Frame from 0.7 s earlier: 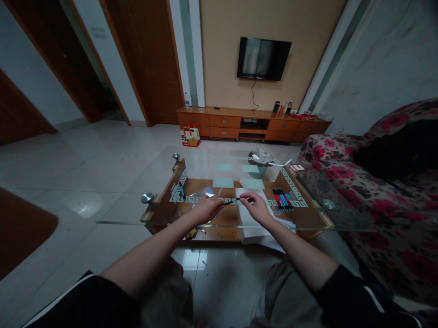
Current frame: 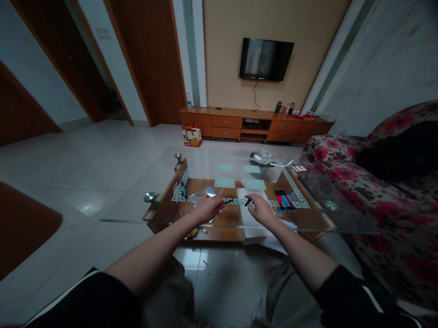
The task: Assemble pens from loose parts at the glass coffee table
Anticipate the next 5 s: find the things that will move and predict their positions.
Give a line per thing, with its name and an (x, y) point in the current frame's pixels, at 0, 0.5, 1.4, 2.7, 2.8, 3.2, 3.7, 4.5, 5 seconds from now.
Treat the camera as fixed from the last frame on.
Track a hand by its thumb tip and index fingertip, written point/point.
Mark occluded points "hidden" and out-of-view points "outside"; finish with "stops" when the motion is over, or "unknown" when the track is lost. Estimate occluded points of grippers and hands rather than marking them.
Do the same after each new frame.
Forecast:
left hand: (224, 206)/(221, 207) (226, 207)/(222, 208) (229, 211)/(228, 208) (230, 211)/(229, 209) (229, 210)/(229, 209) (229, 210)/(230, 210) (229, 209)/(232, 206) (227, 208)/(228, 207) (228, 209)/(230, 204)
right hand: (250, 205)/(245, 198) (250, 206)/(245, 199) (234, 209)/(236, 216) (235, 211)/(236, 208) (234, 211)/(235, 207) (235, 209)/(235, 209) (237, 206)/(235, 206) stops

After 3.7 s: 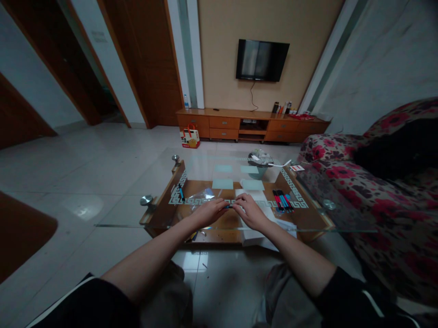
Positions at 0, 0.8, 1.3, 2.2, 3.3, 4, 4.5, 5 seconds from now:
small black pen tip: (233, 206) (235, 206) hidden hidden (248, 207) hidden hidden hidden
black pen grip: (230, 206) (230, 206) (231, 205) (235, 202) (249, 195) (242, 203) stops
right hand: (235, 208)/(233, 208) (236, 209)/(235, 206) (236, 207)/(235, 205) (240, 201)/(239, 201) (251, 196)/(250, 195) (244, 204)/(241, 201) (243, 205)/(239, 201) (242, 205)/(241, 195)

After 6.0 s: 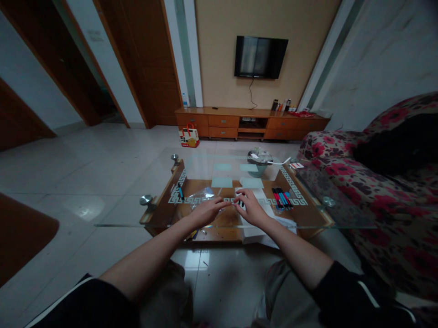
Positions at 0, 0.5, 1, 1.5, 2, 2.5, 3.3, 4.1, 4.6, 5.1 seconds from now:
thin pen refill: (232, 201) (232, 202) (232, 201) (230, 202) (231, 205) (235, 209) stops
left hand: (222, 209)/(232, 204) (220, 209)/(232, 204) (220, 207)/(228, 201) (217, 207)/(225, 202) (219, 208)/(227, 203) (222, 211)/(233, 209) (224, 208)/(225, 207) (224, 204)/(231, 201) (222, 198)/(224, 195) (222, 199)/(222, 194)
right hand: (237, 205)/(235, 203) (237, 205)/(235, 202) (241, 202)/(240, 200) (237, 206)/(235, 205) (236, 204)/(236, 201) (242, 211)/(242, 208) (252, 212)/(252, 213) (253, 211)/(253, 210) (257, 210)/(257, 209) (255, 208)/(256, 206)

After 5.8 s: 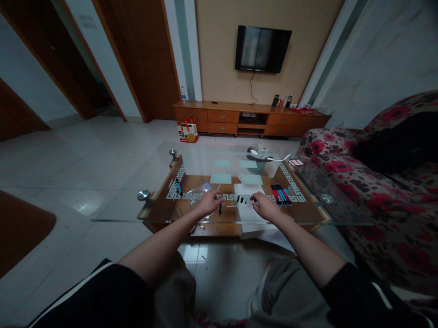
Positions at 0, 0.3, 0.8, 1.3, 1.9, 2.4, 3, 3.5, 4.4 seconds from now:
pen barrel with black end: (220, 207) (219, 206) (218, 207) (217, 209) (216, 209) (225, 206) (228, 207) stops
blue pen grip: (221, 198) (220, 198) (219, 200) (218, 201) (223, 198) (228, 196) (232, 198) (236, 203) (237, 203)
left hand: (222, 199)/(221, 195) (218, 198)/(218, 194) (216, 199)/(216, 199) (222, 201)/(216, 204) (220, 203)/(215, 207) (229, 199)/(227, 204) (234, 202)/(235, 203) (236, 208)/(237, 209) (236, 209)/(237, 210)
right hand: (254, 204)/(252, 200) (252, 204)/(251, 204) (254, 202)/(254, 203) (254, 204)/(255, 204) (255, 197)/(253, 196) (249, 192)/(248, 192) (246, 195)/(246, 194) (243, 198)/(243, 194) (242, 202)/(239, 197)

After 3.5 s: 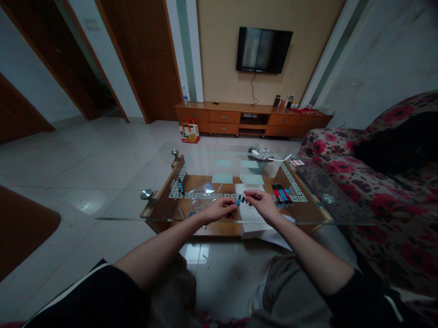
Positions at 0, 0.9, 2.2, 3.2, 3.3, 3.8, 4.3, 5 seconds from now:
pen barrel with black end: (233, 210) (232, 209) (227, 198) stops
thin pen refill: (235, 205) (235, 205) (235, 205) (237, 209) (237, 209) (239, 203) (239, 200) (241, 196)
blue pen grip: (238, 202) (239, 202) (228, 191) stops
left hand: (238, 207)/(239, 208) (239, 208)/(239, 209) (232, 196)/(230, 194) stops
right hand: (245, 197)/(245, 193) (244, 201)/(241, 196) (253, 207)/(251, 206) (251, 209)/(251, 210) (251, 209)/(251, 210) (249, 204)/(248, 204) (249, 202)/(248, 202) (250, 197)/(249, 199)

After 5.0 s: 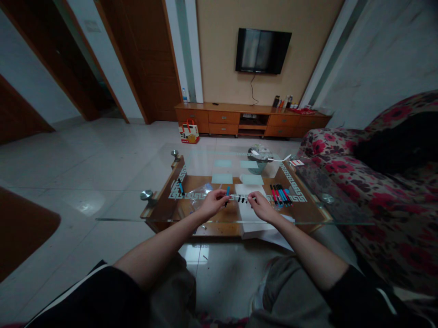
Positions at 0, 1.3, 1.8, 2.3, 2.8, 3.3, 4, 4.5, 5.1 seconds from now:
pen barrel with black end: (227, 200) (230, 203) (230, 207) (231, 209) (231, 211) (233, 214) (232, 213) (233, 215) (234, 226)
thin pen refill: (240, 196) (242, 195) (247, 193) (248, 195) (248, 196) (244, 201) (242, 201) (241, 201) (236, 207)
blue pen grip: (228, 191) (231, 195) (235, 199) (236, 204) (237, 205) (238, 206) (238, 206) (239, 207) (236, 214)
left hand: (231, 197)/(231, 196) (235, 202)/(234, 200) (237, 206)/(237, 203) (238, 210)/(239, 207) (238, 211)/(239, 207) (239, 213)/(237, 218) (238, 212)/(238, 216) (239, 214)/(239, 216) (242, 217)/(240, 213)
right hand: (249, 197)/(249, 200) (249, 194)/(248, 195) (257, 188)/(257, 190) (254, 188)/(254, 190) (256, 187)/(256, 190) (247, 193)/(247, 197) (244, 196)/(244, 198) (243, 197)/(243, 199) (237, 207)/(238, 209)

